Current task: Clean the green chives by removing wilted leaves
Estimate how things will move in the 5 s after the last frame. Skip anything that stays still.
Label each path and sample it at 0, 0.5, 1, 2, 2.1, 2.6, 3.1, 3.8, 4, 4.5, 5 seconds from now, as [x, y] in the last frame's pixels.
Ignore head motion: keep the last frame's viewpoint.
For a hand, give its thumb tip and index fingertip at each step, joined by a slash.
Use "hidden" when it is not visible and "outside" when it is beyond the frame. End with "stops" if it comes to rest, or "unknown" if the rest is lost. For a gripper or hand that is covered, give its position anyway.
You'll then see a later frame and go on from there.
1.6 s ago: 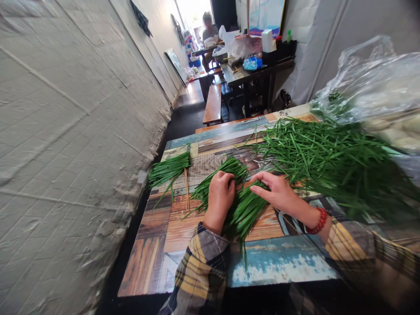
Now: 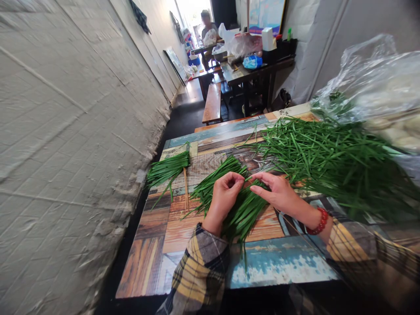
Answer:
left hand: [245, 181]/[244, 183] [246, 184]/[247, 185] [245, 183]/[247, 184] [247, 183]/[249, 184] [247, 183]/[249, 184] [248, 186]/[254, 188] [237, 183]/[240, 183] [242, 181]/[241, 179] [245, 182]/[243, 182] [247, 183]/[248, 184] [247, 183]/[247, 185]

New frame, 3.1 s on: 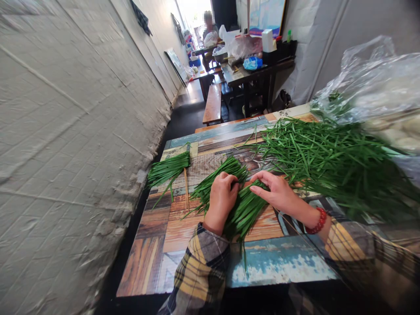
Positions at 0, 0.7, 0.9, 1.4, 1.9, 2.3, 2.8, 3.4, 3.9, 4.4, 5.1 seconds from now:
left hand: [237, 183]/[240, 183] [242, 181]/[241, 179] [245, 182]/[243, 182] [247, 183]/[247, 184] [247, 183]/[247, 185] [248, 184]/[248, 185] [247, 184]/[252, 185] [235, 183]/[238, 185] [241, 181]/[241, 180] [246, 181]/[245, 181] [248, 184]/[247, 185]

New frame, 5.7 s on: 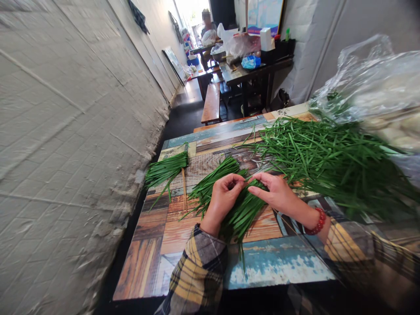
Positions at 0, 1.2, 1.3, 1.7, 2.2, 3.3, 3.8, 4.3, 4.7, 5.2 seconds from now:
left hand: [246, 183]/[246, 184] [235, 184]/[238, 183] [235, 184]/[238, 185] [231, 185]/[235, 182] [243, 184]/[240, 186] [244, 184]/[245, 183] [245, 185]/[246, 184] [247, 186]/[248, 187] [231, 180]/[235, 180] [233, 184]/[236, 187]
right hand: [250, 187]/[248, 184] [250, 189]/[248, 184] [250, 189]/[249, 184] [250, 189]/[248, 183] [250, 189]/[249, 183] [249, 188]/[249, 183] [250, 188]/[249, 183] [250, 189]/[248, 175] [250, 190]/[249, 183] [250, 189]/[248, 182]

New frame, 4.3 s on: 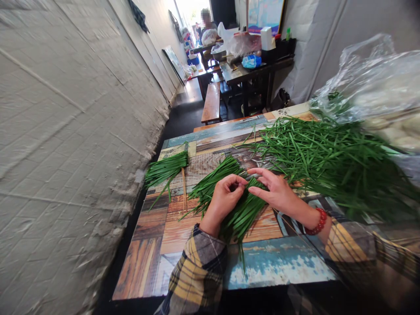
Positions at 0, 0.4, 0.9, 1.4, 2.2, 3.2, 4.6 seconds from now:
left hand: [247, 186]/[248, 187] [231, 180]/[235, 179] [233, 183]/[237, 187] [242, 183]/[242, 183] [242, 182]/[243, 182] [247, 184]/[247, 185] [234, 183]/[237, 186]
right hand: [250, 188]/[248, 175] [250, 189]/[249, 183] stops

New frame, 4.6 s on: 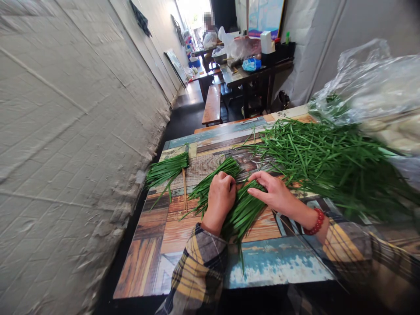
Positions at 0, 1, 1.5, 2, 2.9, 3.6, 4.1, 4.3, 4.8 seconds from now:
left hand: [234, 184]/[236, 187] [244, 183]/[245, 183] stops

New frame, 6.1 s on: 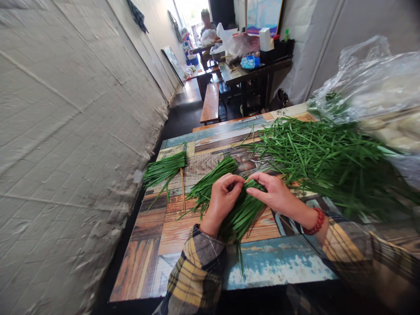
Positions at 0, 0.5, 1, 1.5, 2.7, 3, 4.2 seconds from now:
bunch of green chives on a skewer: [242, 211] [242, 211] [243, 211] [242, 212] [230, 205] stops
left hand: [243, 184]/[246, 186] [242, 184]/[246, 185] [244, 185]/[247, 187] [246, 184]/[249, 191] [229, 177]/[229, 186] [230, 177]/[230, 186] [237, 184]/[236, 185]
right hand: [249, 189]/[247, 183] [249, 189]/[247, 180] [249, 190]/[248, 182] [246, 190]/[246, 183] [249, 189]/[250, 196] [251, 190]/[249, 195] [256, 187]/[252, 191]

